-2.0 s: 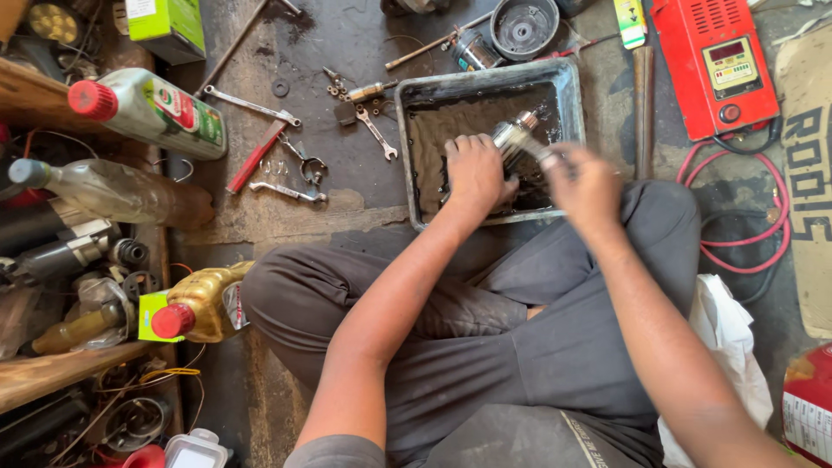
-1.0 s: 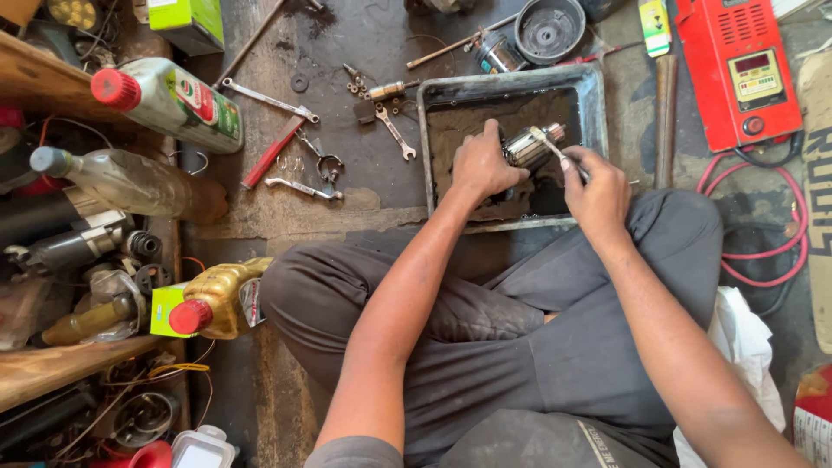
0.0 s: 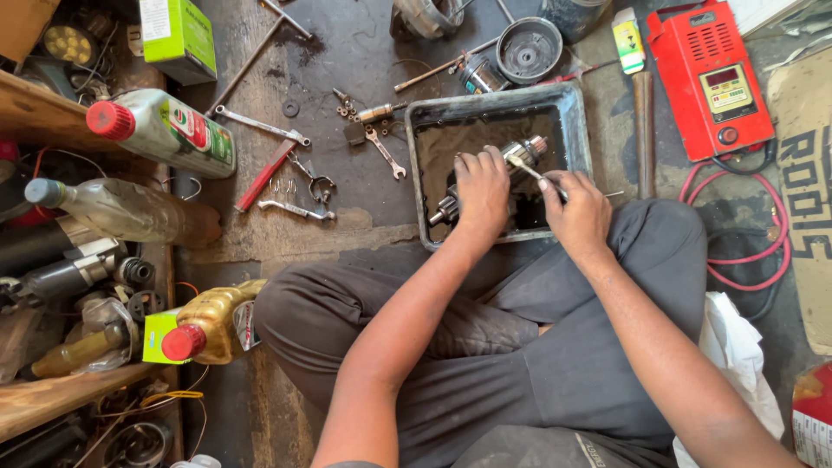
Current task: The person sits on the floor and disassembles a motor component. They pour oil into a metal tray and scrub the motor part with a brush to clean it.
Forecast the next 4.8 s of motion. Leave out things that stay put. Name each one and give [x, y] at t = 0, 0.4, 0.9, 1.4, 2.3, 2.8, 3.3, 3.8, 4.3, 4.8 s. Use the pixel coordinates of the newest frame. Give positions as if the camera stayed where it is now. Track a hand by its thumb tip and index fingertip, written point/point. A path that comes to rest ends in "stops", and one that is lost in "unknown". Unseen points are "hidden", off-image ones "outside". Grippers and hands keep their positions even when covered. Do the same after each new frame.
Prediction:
metal motor armature with pinion gear: [491, 178] [489, 165] [491, 169] [491, 164] [489, 172] [485, 153] [490, 150] [490, 155] [491, 162] [488, 171]
toothbrush: [542, 181] [549, 195] [536, 183] [535, 170] [531, 154] [527, 153] [528, 165] [551, 162] [568, 163] [529, 175]
left hand: [495, 188]/[485, 145] [489, 176]/[475, 149] [487, 178]/[471, 160] [487, 169]/[468, 155] [496, 184]/[481, 151] [501, 172]/[465, 159] [500, 171]/[465, 159] [498, 174]/[467, 160] [496, 175]/[469, 146] [492, 174]/[472, 152]
right hand: [543, 181]/[548, 177] [549, 198]/[558, 195] [542, 180]/[548, 174] [534, 176]/[538, 171] [533, 161]/[539, 162] [527, 162]/[530, 160] [529, 161]/[535, 160] [556, 167]/[566, 169] [558, 169]/[567, 165] [537, 172]/[542, 169]

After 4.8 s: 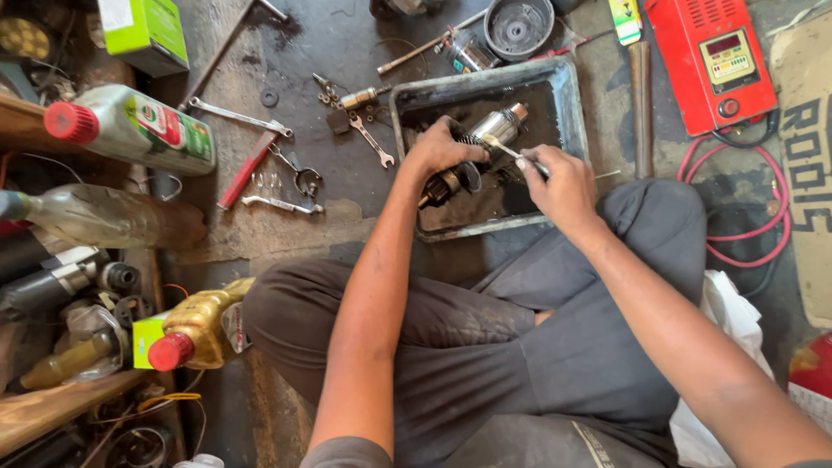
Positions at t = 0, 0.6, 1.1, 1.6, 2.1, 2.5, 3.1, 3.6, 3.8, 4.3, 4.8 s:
metal motor armature with pinion gear: [477, 153] [483, 145] [484, 146] [477, 140] [472, 137] [473, 134] [472, 130] [492, 158] [495, 158] [488, 152] [485, 157]
toothbrush: [519, 156] [520, 157] [527, 149] [499, 158] [512, 152] [512, 148] [534, 133] [535, 146] [532, 172] [533, 168] [536, 148]
left hand: [481, 157]/[460, 134] [465, 138]/[461, 133] [491, 159]/[471, 152] [483, 156]/[452, 131] [477, 151]/[455, 133] [475, 149]/[454, 135] [476, 136]/[450, 131] [498, 162]/[480, 152] [496, 167]/[480, 154] [496, 156]/[473, 155] [492, 159]/[471, 156]
right hand: [526, 153]/[532, 150] [522, 155]/[527, 152] [526, 151]/[531, 149] [505, 156]/[511, 152] [517, 148]/[520, 144] [515, 144]/[521, 141] [533, 137]/[540, 132] [540, 146]/[546, 145] [542, 172]/[549, 171] [539, 171]/[544, 165] [531, 157]/[537, 154]

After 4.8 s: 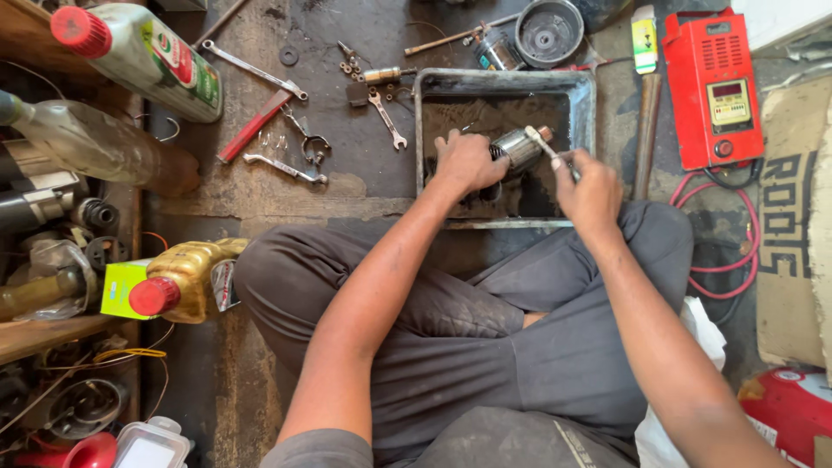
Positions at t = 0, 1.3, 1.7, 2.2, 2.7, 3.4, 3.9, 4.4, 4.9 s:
toothbrush: [554, 156] [553, 166] [550, 154] [543, 167] [527, 170] [565, 188] [546, 165] [539, 172] [529, 167]
left hand: [507, 162]/[485, 156] [513, 168]/[489, 147] [514, 167]/[489, 146] [513, 166]/[490, 144] [514, 165]/[487, 144] [517, 161]/[484, 132] [498, 161]/[474, 148] [494, 152]/[473, 143] [497, 154]/[470, 138]
right hand: [548, 164]/[553, 163] [558, 168]/[563, 162] [548, 162]/[550, 159] [544, 164]/[547, 161] [539, 163]/[544, 158] [565, 184]/[573, 182] [541, 175]/[543, 170] [542, 172]/[545, 171] [537, 165]/[544, 166]

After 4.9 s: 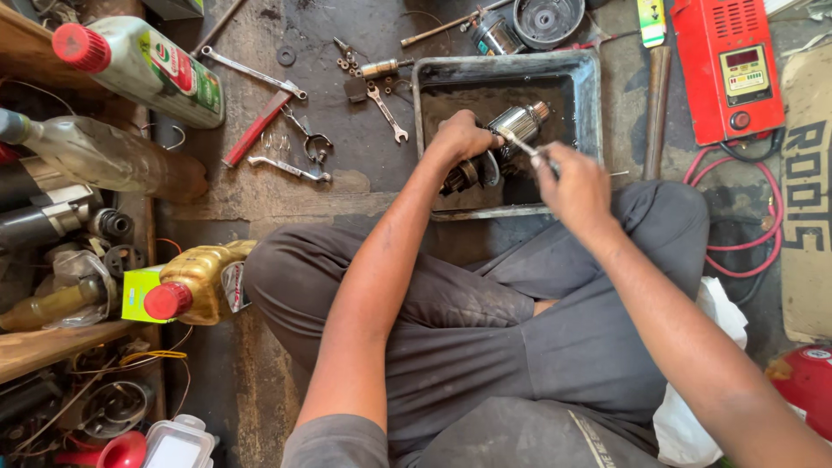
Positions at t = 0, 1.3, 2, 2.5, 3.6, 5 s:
toothbrush: [534, 155] [565, 167] [557, 149] [541, 154] [548, 130] [556, 167]
left hand: [502, 143]/[474, 129] [494, 149]/[495, 121] [507, 162]/[474, 142] [511, 165]/[485, 142] [510, 163]/[480, 134] [505, 155]/[475, 120]
right hand: [542, 152]/[550, 153] [562, 174]/[571, 170] [561, 153]/[567, 149] [545, 151]/[550, 151] [544, 142]/[551, 142] [558, 168]/[566, 167]

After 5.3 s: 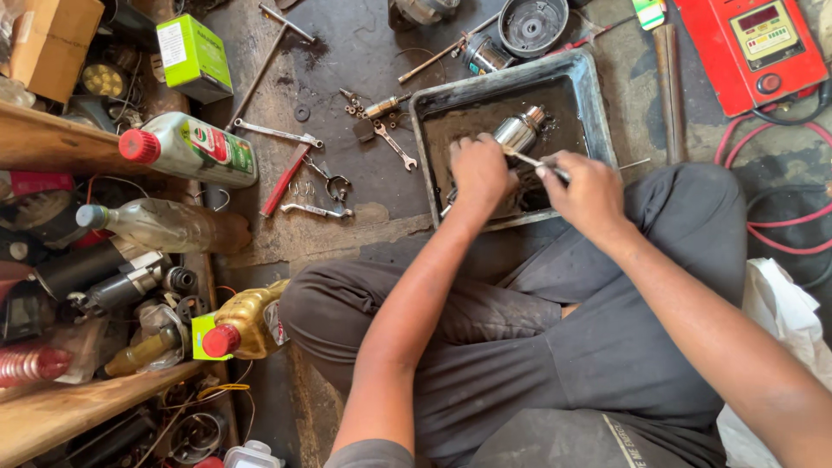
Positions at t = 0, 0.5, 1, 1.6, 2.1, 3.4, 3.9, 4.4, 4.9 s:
toothbrush: [538, 164] [533, 166] [555, 155] [582, 144] [588, 168] [581, 153] [584, 168] [568, 153] [565, 151]
left hand: [512, 174]/[486, 146] [527, 178]/[488, 161] [528, 176]/[494, 155] [521, 184]/[495, 162] [533, 172]/[513, 136] [526, 164]/[527, 129] [521, 153]/[520, 129] [522, 158]/[521, 122] [521, 165]/[521, 129]
right hand: [549, 162]/[558, 158] [536, 175]/[541, 170] [551, 162]/[557, 160] [584, 153]/[589, 147] [597, 174]/[588, 158] [587, 157]/[582, 147] [592, 168]/[588, 156] [572, 162]/[569, 153] [573, 163]/[568, 151]

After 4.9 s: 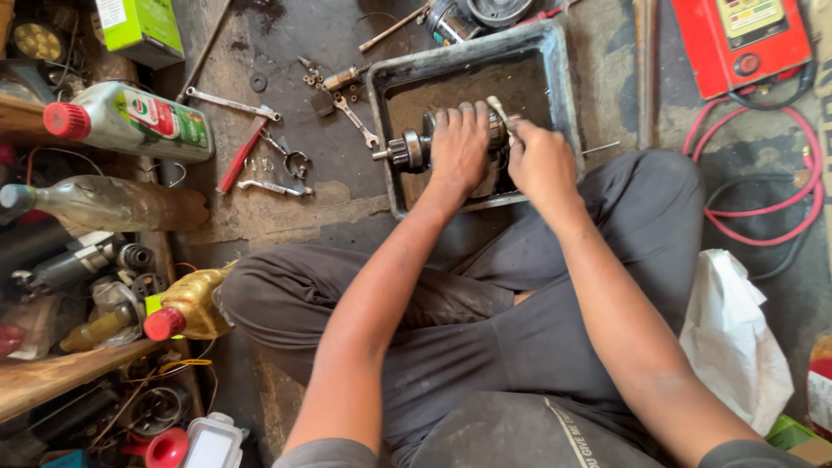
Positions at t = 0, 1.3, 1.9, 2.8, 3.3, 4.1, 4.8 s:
metal motor armature with pinion gear: [451, 140] [451, 132] [445, 140] [455, 144] [438, 120] [456, 133] [453, 139]
toothbrush: [510, 129] [512, 117] [526, 176] [518, 146] [529, 132] [517, 129] [510, 123]
left hand: [475, 141]/[474, 102] [477, 128]/[474, 97] [493, 155]/[474, 110] [478, 136]/[475, 97] [471, 123]/[457, 77] [473, 124]/[472, 101] [477, 134]/[479, 108]
right hand: [517, 142]/[513, 128] [516, 137]/[515, 127] [536, 180]/[533, 174] [517, 145]/[515, 134] [528, 146]/[530, 137] [515, 144]/[516, 129] [514, 143]/[513, 129]

